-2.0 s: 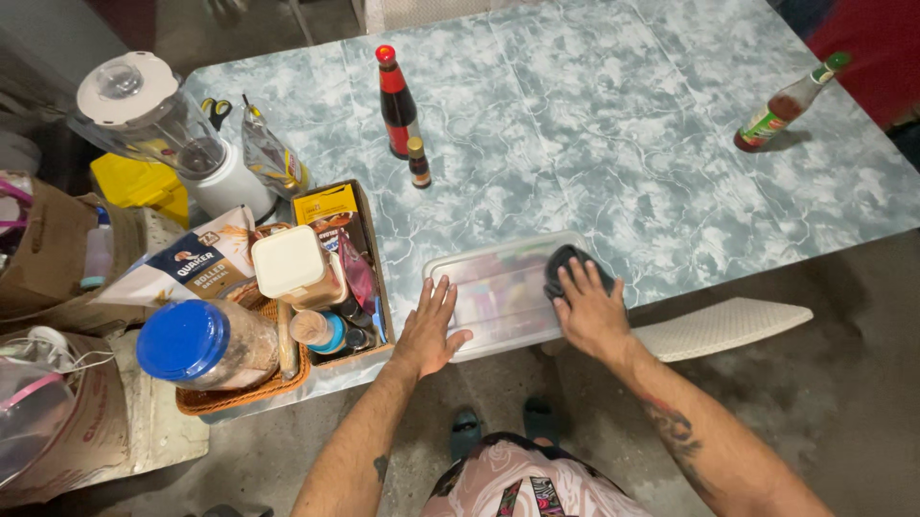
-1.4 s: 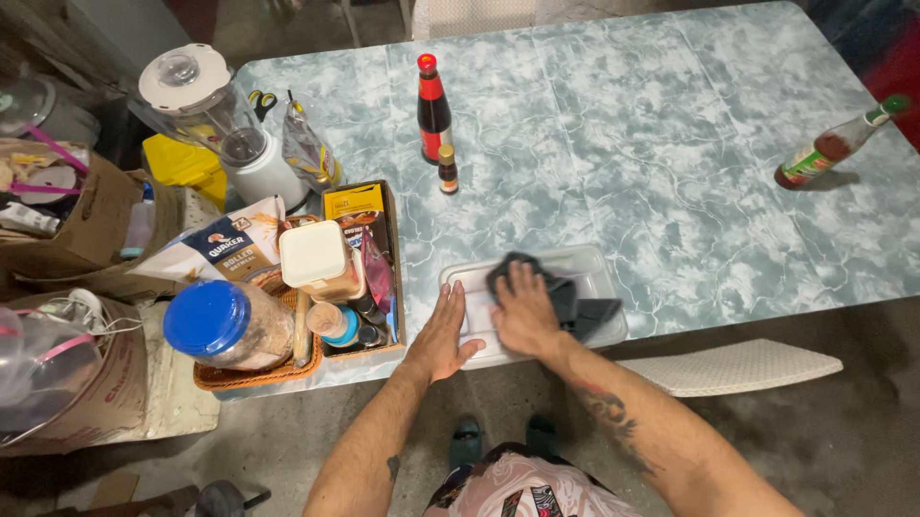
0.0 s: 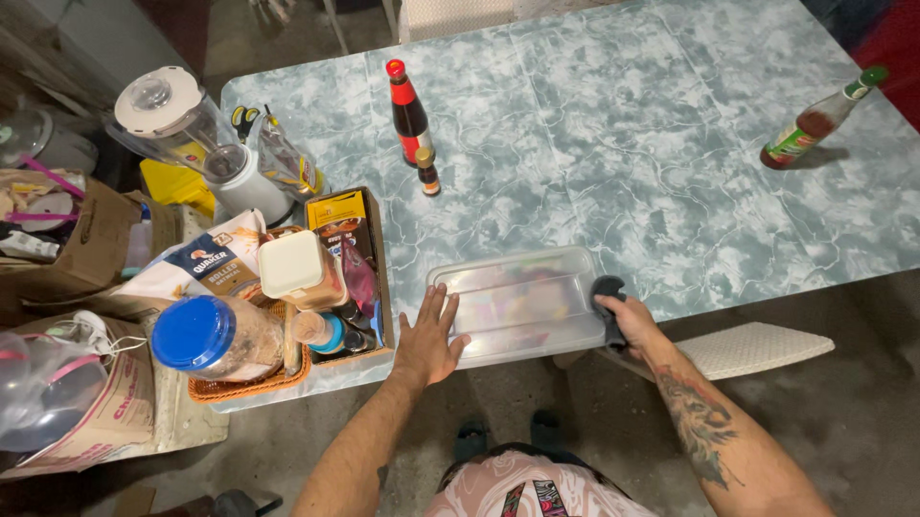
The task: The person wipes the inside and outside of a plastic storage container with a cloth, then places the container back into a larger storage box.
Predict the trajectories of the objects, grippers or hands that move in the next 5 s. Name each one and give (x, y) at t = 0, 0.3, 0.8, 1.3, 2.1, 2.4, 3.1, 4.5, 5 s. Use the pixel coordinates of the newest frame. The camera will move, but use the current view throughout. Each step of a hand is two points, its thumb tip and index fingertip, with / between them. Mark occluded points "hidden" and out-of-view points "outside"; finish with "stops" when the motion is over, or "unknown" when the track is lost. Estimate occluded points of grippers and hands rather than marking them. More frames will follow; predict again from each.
clear plastic container with lid: (516, 304) (508, 300) (483, 293) (468, 295) (469, 292) (472, 294) (504, 291) (506, 292) (516, 303)
dark gray cloth: (609, 306) (600, 301) (570, 285) (541, 255) (552, 304) (563, 312) (581, 305) (568, 331) (603, 310)
left hand: (467, 339)/(453, 295) (495, 343)/(484, 296) (522, 346)/(516, 282) (499, 346)/(492, 285) (505, 340)/(490, 282) (520, 334)/(506, 280) (496, 341)/(489, 290) (525, 341)/(500, 302) (516, 360)/(513, 301)
right hand: (601, 296)/(593, 306) (589, 287)/(586, 290) (565, 277)/(553, 277) (534, 265)/(531, 258) (541, 326)/(534, 331) (530, 327)/(528, 322) (567, 286)/(570, 284) (545, 347)/(548, 335) (616, 289)/(597, 291)

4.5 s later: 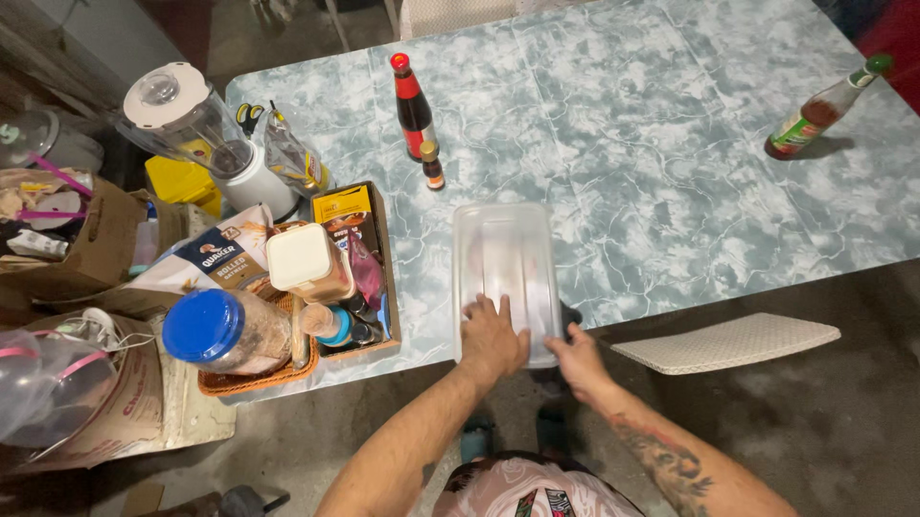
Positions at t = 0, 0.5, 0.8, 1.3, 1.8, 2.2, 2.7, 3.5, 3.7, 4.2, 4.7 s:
dark gray cloth: (569, 322) (604, 300) (600, 324) (595, 364) (624, 294) (571, 304) (513, 322) (343, 373) (260, 450) outside outside
left hand: (526, 332)/(500, 294) (517, 352)/(513, 293) (520, 349)/(514, 290) (525, 343)/(514, 286) (549, 337)/(515, 288) (494, 331)/(460, 289) (465, 316)/(437, 282) (346, 382)/(324, 370) (244, 467)/(212, 456) outside outside
right hand: (547, 339)/(550, 327) (616, 279)/(598, 281) (617, 318)/(586, 324) (597, 328)/(583, 327) (610, 305)/(614, 300) (530, 339)/(548, 307) (471, 369)/(453, 350) (352, 363)/(342, 351) (264, 435)/(257, 428) outside outside

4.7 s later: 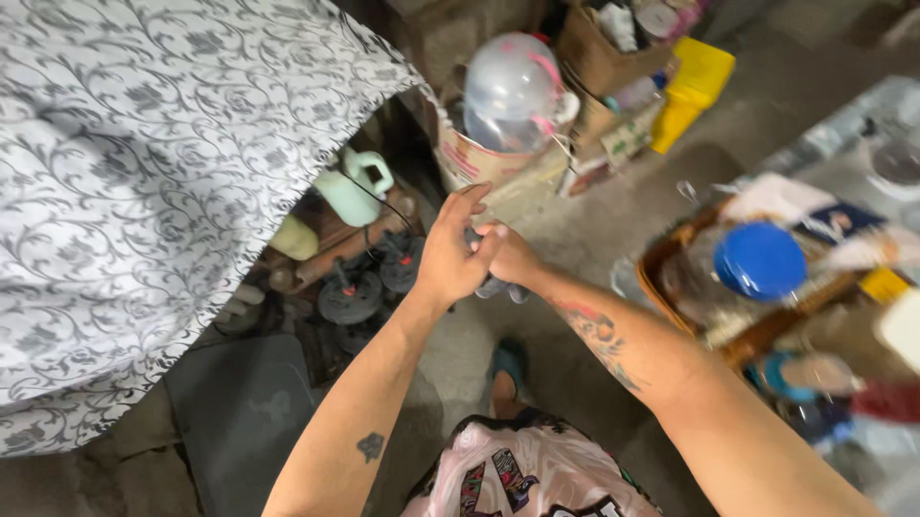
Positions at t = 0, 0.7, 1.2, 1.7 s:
dark gray cloth: (492, 273) (430, 195) (393, 171) (382, 176)
left hand: (499, 236)/(485, 189) (298, 120)/(252, 113) (258, 220)/(240, 226) (250, 244)/(244, 240)
right hand: (473, 248)/(469, 237) (427, 169)/(421, 156) (372, 153)/(377, 146) (357, 163)/(365, 166)

